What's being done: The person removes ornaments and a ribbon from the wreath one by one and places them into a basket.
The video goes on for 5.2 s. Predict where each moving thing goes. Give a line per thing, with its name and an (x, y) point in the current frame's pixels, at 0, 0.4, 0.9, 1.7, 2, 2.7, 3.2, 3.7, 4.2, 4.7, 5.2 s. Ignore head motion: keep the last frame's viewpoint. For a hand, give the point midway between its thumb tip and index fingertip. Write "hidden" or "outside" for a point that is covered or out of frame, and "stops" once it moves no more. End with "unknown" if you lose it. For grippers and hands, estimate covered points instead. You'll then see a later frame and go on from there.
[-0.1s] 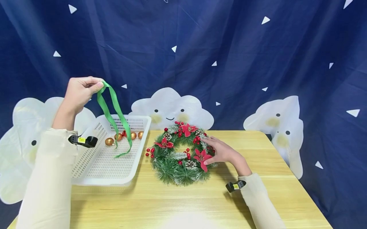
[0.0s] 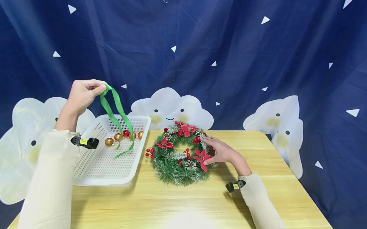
green ribbon: (119, 110) (121, 115) (119, 131) (118, 148) (120, 149) (122, 150) (121, 151) stops
left hand: (105, 86) (108, 95) (107, 108) (110, 130) (114, 133) (116, 139) (113, 143) (109, 147) (109, 148) (107, 148) (105, 145)

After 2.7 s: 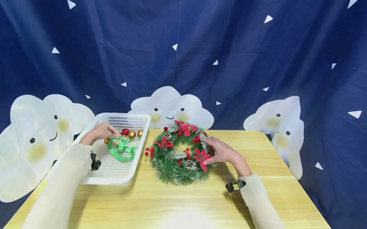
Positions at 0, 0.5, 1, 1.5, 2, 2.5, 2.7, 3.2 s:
left hand: (116, 137) (112, 142) (108, 146) (108, 147) (106, 146) (104, 144) (105, 141) (105, 131)

